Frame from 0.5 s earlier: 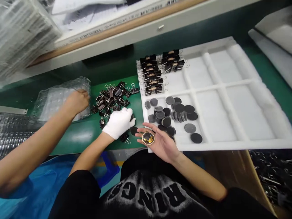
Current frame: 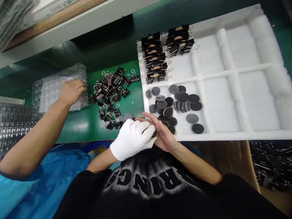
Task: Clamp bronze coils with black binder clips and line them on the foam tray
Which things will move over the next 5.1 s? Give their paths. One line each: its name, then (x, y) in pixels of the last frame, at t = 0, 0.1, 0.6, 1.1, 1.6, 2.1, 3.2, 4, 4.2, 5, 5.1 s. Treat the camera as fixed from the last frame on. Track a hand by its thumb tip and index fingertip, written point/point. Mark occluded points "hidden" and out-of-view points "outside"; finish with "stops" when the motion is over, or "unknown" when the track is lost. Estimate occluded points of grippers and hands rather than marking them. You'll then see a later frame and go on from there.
bronze coil ring: (146, 130) (146, 130) (145, 131) (145, 134) (141, 131) (148, 136) (149, 130) (145, 124) (145, 128) (149, 136) (150, 136)
dark round pad: (154, 133) (153, 133) (147, 130) (150, 131) (147, 130) (155, 134) hidden (150, 122) (150, 126) (156, 133) (157, 133)
black binder clip: hidden hidden hidden hidden (120, 128) (125, 128) (142, 124) (133, 127) (136, 131) (146, 144) (147, 145)
left hand: (153, 134)/(151, 129) (151, 132)/(149, 128) (146, 133)/(144, 121) (149, 138)/(142, 143) (139, 136)/(132, 142) (133, 134)/(121, 136) (144, 132)/(132, 130) (128, 131)/(128, 139) (131, 135)/(129, 142) (118, 124)/(114, 124) (118, 126)/(113, 124)
right hand: (159, 118)/(143, 114) (158, 119)/(143, 114) (148, 127)/(143, 114) (146, 132)/(143, 118) (139, 133)/(137, 134) (148, 134)/(144, 135) (145, 136)/(142, 133) (145, 123)/(144, 124) (144, 127)/(143, 128) (148, 136)/(146, 137) (149, 137)/(148, 138)

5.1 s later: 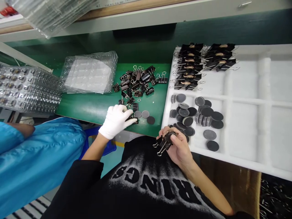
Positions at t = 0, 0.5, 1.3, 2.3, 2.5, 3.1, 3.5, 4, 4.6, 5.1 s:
bronze coil ring: (171, 135) (160, 134) (157, 135) (159, 135) (160, 135) (162, 137) (162, 137) (163, 137) (155, 132) (155, 130)
dark round pad: (172, 136) (160, 134) (157, 135) (159, 135) (160, 135) (162, 137) (162, 137) (163, 137) (154, 134) (154, 131)
black binder clip: (166, 142) (156, 140) (153, 143) (155, 143) (156, 143) (159, 145) (159, 145) (161, 144) hidden hidden
black binder clip: (134, 119) (151, 123) (152, 128) (154, 128) (155, 127) (156, 128) (157, 128) (155, 128) (153, 121) (154, 120)
left hand: (135, 118)/(129, 114) (145, 119)/(140, 126) (148, 131)/(140, 133) (151, 129)/(140, 134) (152, 130)/(143, 133) (152, 130)/(144, 133) (152, 130)/(143, 134) (150, 127)/(146, 129) (138, 101)/(151, 110) (140, 94)/(154, 109)
right hand: (171, 135)/(167, 137) (158, 133)/(155, 133) (153, 135)/(153, 138) (155, 134)/(155, 136) (156, 135)/(155, 136) (157, 136)/(157, 138) (158, 137)/(158, 138) (159, 136)/(158, 137) (153, 131)/(151, 130) (154, 129)/(150, 127)

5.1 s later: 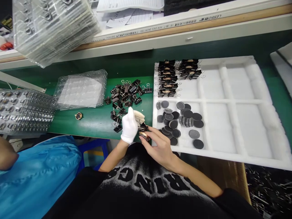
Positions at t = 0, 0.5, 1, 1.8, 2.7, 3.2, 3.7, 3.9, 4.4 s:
bronze coil ring: (144, 136) (145, 137) (143, 138) (145, 144) (113, 141) (116, 137) (132, 138) (145, 140) (158, 95)
dark round pad: (143, 138) (144, 139) (142, 139) (145, 146) (113, 141) (116, 137) (133, 139) (145, 140) (158, 95)
black binder clip: hidden hidden hidden (146, 150) (117, 144) (121, 141) (137, 144) (152, 144) hidden
black binder clip: (143, 127) (143, 128) (138, 125) hidden (106, 132) (105, 129) (115, 126) (130, 114) (168, 85)
right hand: (143, 136)/(140, 134) (143, 137)/(139, 134) (141, 137)/(139, 137) (142, 144)/(141, 146) (113, 142)/(112, 139) (115, 142)/(114, 132) (132, 137)/(130, 128) (141, 133)/(140, 129) (167, 81)/(163, 87)

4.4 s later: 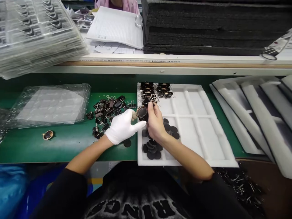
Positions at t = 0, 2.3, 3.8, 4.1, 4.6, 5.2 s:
bronze coil ring: (142, 113) (130, 116) (138, 121) (139, 122) (140, 123) (135, 123)
dark round pad: (142, 113) (133, 115) (139, 123) (140, 125) (140, 125) hidden
black binder clip: hidden (129, 121) (133, 125) (134, 128) (135, 128) hidden
black binder clip: (151, 105) (138, 127) (146, 120) (145, 121) (144, 121) (140, 122)
left hand: (141, 121)/(133, 118) (137, 126)/(135, 118) (139, 124)/(132, 124) (139, 126)/(131, 127) (140, 126)/(131, 127) (136, 120)/(129, 129)
right hand: (150, 102)/(146, 105) (139, 126)/(140, 126) (153, 100)/(150, 114) (155, 102)/(146, 116) (147, 105)/(141, 115) (145, 108)/(141, 116)

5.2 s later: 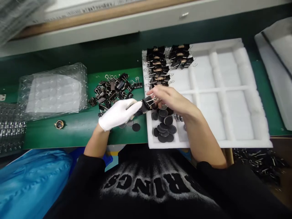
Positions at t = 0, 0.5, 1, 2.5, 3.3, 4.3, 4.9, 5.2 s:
bronze coil ring: (141, 108) (155, 99) (169, 101) (180, 65) stops
black binder clip: (146, 105) (166, 99) (180, 103) (185, 66) stops
left hand: (142, 103)/(134, 114) (156, 98)/(156, 95) (179, 106)/(181, 98) (172, 69)/(167, 67) (171, 63)/(167, 66) (178, 69)/(171, 67) (176, 70)/(171, 67) (176, 71)/(170, 68)
right hand: (152, 86)/(147, 97) (174, 111)/(174, 83) (193, 87)/(186, 108) (192, 81)/(191, 70) (192, 82)/(193, 69) (193, 82)/(193, 69) (190, 82)/(190, 71) (190, 82)/(190, 70)

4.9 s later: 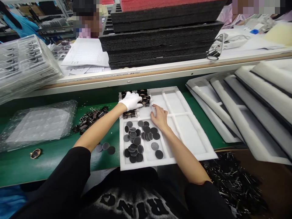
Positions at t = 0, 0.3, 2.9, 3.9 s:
bronze coil ring: (36, 153) (36, 153) (68, 155) (126, 129)
left hand: (141, 105)/(139, 103) (141, 105)/(138, 103) (77, 151)/(65, 145) (125, 126)/(129, 121)
right hand: (152, 112)/(152, 105) (152, 112)/(152, 104) (129, 134)/(130, 133) (131, 131)/(128, 128)

